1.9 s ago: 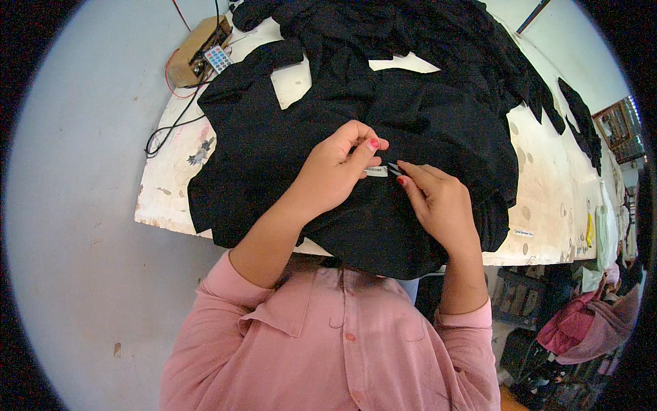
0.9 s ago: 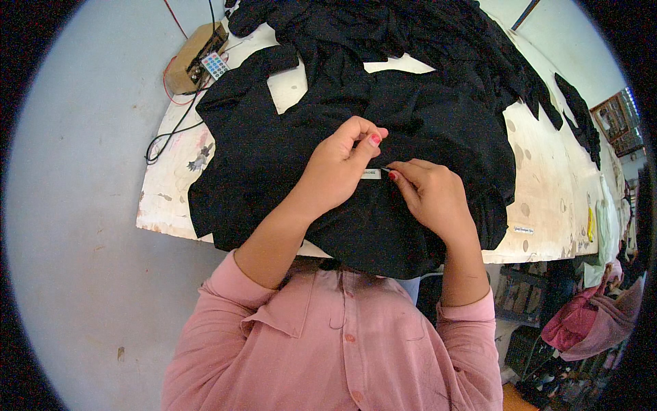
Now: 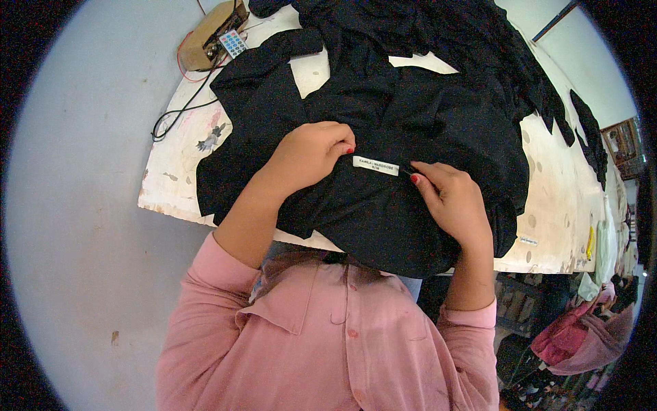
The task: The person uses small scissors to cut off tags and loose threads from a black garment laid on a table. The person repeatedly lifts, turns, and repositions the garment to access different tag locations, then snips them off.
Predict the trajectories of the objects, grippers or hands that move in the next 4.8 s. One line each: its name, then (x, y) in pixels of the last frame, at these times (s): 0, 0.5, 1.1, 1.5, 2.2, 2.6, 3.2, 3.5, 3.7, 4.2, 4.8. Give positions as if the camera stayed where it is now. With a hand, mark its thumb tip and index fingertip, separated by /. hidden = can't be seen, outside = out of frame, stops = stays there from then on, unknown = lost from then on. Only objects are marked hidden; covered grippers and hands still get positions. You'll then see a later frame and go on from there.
small thread snips with yellow handle: (408, 171) (363, 153) (371, 155) (362, 155) (406, 167) (409, 200) (406, 234) (412, 194) (395, 187) (385, 192) (441, 186)
left hand: (345, 147)/(346, 145) (347, 141)/(349, 139) (344, 139)/(346, 138) (345, 139)/(347, 138) (341, 143)/(334, 126) (361, 141)/(352, 143) (351, 126)/(356, 118) (360, 166)/(370, 139) (362, 195)/(376, 138) (370, 200)/(384, 141) (351, 159)/(355, 136)
right hand: (417, 175)/(417, 165) (374, 156)/(375, 152) (382, 156)/(382, 152) (376, 159)/(374, 154) (388, 178)/(393, 153) (388, 190)/(390, 171) (389, 237)/(386, 230) (394, 198)/(403, 161) (393, 200)/(399, 162) (388, 204)/(391, 173) (424, 182)/(440, 156)

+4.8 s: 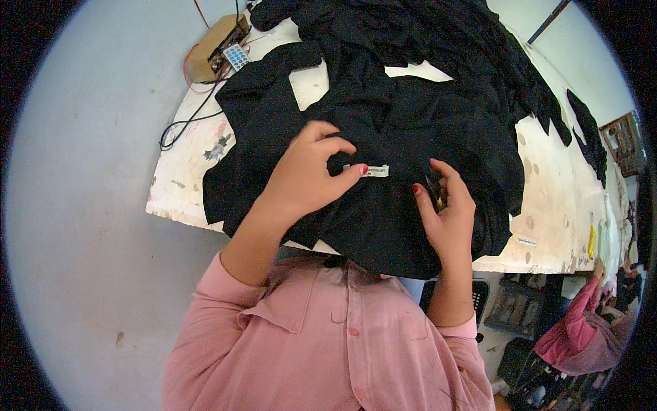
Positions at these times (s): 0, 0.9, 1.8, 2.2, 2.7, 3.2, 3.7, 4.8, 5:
black garment with white label: (366, 157) (388, 151) (380, 149) (382, 152) (385, 159) (388, 166) (390, 153) (384, 161) (385, 159)
small thread snips with yellow handle: (435, 190) (422, 194) (393, 162) (397, 164) (411, 205) (411, 225) (440, 168) (445, 156) (451, 170)
left hand: (348, 167)/(352, 145) (376, 152)/(373, 141) (385, 147)/(385, 148) (383, 138)/(380, 134) (384, 152)/(376, 150) (390, 146)/(386, 137) (400, 183)/(387, 176) (367, 193)/(376, 139) (332, 157)/(338, 133)
right hand: (419, 187)/(434, 162) (412, 193)/(418, 173) (403, 170)/(400, 159) (405, 171)/(403, 159) (399, 187)/(403, 169) (404, 206)/(406, 192) (406, 170)/(427, 154) (411, 157)/(412, 154) (425, 164)/(429, 160)

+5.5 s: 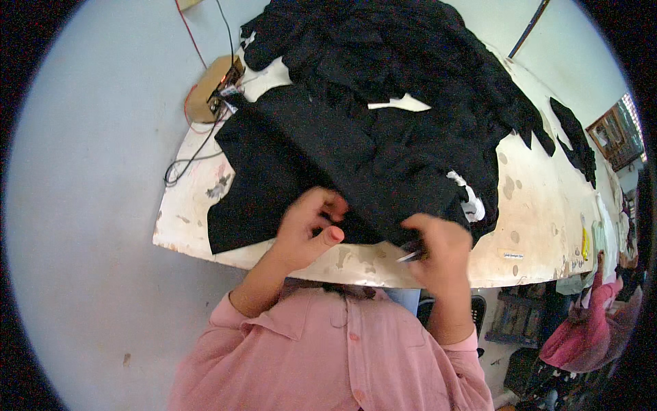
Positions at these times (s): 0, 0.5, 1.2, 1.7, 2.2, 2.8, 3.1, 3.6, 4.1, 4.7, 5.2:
black garment with white label: (359, 167) (354, 187) (359, 179) (349, 183) (345, 185) (340, 191) (332, 192) (329, 193) (331, 191) (342, 194) (349, 195)
small thread snips with yellow handle: (413, 254) (394, 224) (369, 200) (367, 209) (357, 211) (380, 230) (343, 211) (337, 213) (345, 210) (377, 214) (361, 237)
left hand: (335, 210)/(330, 191) (347, 221)/(343, 199) (362, 224)/(355, 208) (344, 217)/(339, 198) (344, 221)/(343, 199) (318, 218)/(313, 195) (312, 215)/(308, 194) (319, 216)/(319, 198) (322, 219)/(318, 196) (327, 218)/(326, 196) (307, 201)/(331, 187)
right hand: (408, 250)/(408, 223) (380, 245)/(392, 202) (373, 210)/(371, 186) (373, 218)/(370, 196) (367, 220)/(362, 197) (360, 237)/(372, 203) (346, 226)/(344, 189) (343, 224)/(339, 199) (349, 221)/(347, 196) (359, 217)/(364, 189) (351, 228)/(349, 211)

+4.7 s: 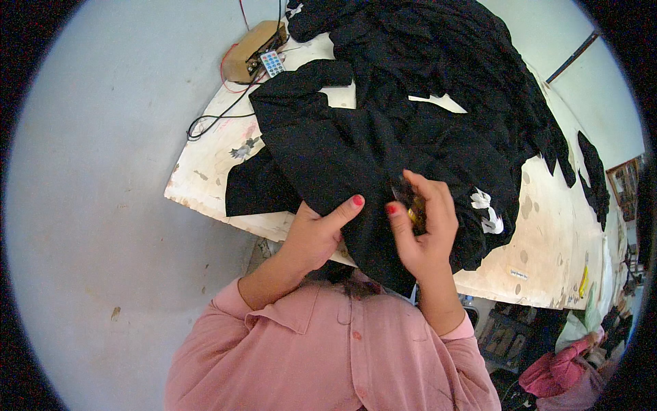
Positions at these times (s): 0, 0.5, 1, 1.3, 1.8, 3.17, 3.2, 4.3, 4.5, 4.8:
black garment with white label: (375, 177) (382, 179) (383, 176) (379, 177) (383, 183) (402, 174) (402, 174) (389, 166) (393, 165) (394, 163)
small thread snips with yellow handle: (408, 203) (385, 224) (391, 218) (413, 268) (392, 238) (501, 192) (492, 186) (470, 174) (435, 157) (425, 171)
left hand: (356, 198)/(358, 176) (339, 177)/(365, 167) (345, 172)/(369, 164) (333, 164)/(358, 153) (338, 164)/(372, 160) (385, 167)/(379, 160) (384, 168)/(379, 161) (367, 166)/(367, 145) (363, 150)/(373, 145) (365, 139)/(378, 140)
right hand: (389, 203)/(400, 175) (377, 213)/(379, 195) (398, 213)/(389, 191) (394, 276)/(392, 269) (378, 235)/(385, 211) (486, 176)/(507, 152) (471, 172)/(493, 143) (434, 171)/(425, 159) (427, 177)/(439, 138) (419, 185)/(435, 149)

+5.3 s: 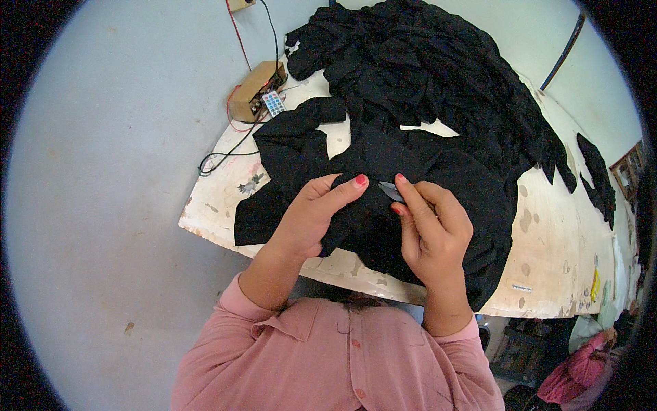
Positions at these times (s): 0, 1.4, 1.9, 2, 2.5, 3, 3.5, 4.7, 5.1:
black garment with white label: (378, 197) (371, 203) (371, 202) (372, 202) (379, 213) (384, 213) (385, 212) (387, 209) (399, 213)
small thread snips with yellow handle: (393, 192) (371, 267) (387, 244) (384, 238) (416, 213) (406, 226) (405, 223) (437, 235) (469, 220)
left hand: (360, 178)/(374, 179) (348, 216)/(357, 195) (363, 242)/(373, 218) (365, 241)/(376, 222) (356, 223)/(374, 205) (360, 221)/(381, 208) (363, 226)/(381, 208) (336, 179)/(344, 188) (398, 240)/(403, 203)
right hand: (396, 207)/(401, 179) (382, 240)/(375, 222) (377, 227)/(379, 210) (382, 222)/(381, 210) (405, 231)/(419, 192) (405, 239)/(410, 210) (410, 234)/(411, 209) (415, 230)/(417, 220) (441, 207)/(435, 198)

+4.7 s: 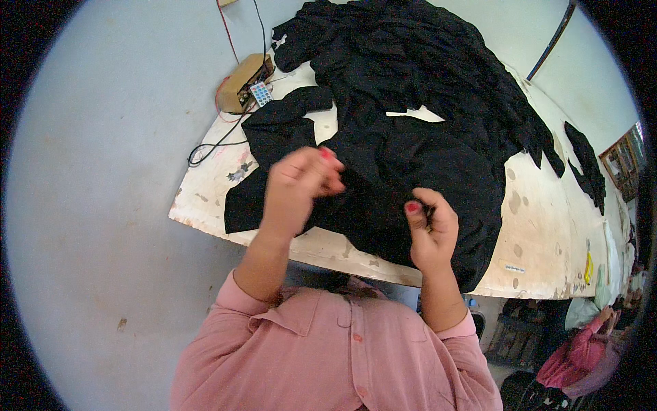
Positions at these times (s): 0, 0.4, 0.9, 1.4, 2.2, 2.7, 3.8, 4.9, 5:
small thread snips with yellow handle: (426, 211) (458, 194) (396, 233) (443, 174) (404, 189) (393, 193) (382, 265) (443, 204) (474, 204)
left hand: (324, 159)/(332, 168) (388, 215)/(391, 179) (366, 165)/(383, 174) (372, 176)/(382, 179) (372, 172)/(379, 153) (369, 169)/(375, 155) (355, 195)/(358, 182) (349, 201)/(341, 180) (317, 176)/(318, 157)
right hand: (404, 207)/(405, 196) (428, 181)/(423, 174) (382, 207)/(389, 193) (418, 175)/(450, 140) (403, 201)/(412, 175) (396, 205)/(400, 178) (389, 230)/(388, 224) (419, 201)/(421, 183) (448, 195)/(450, 180)

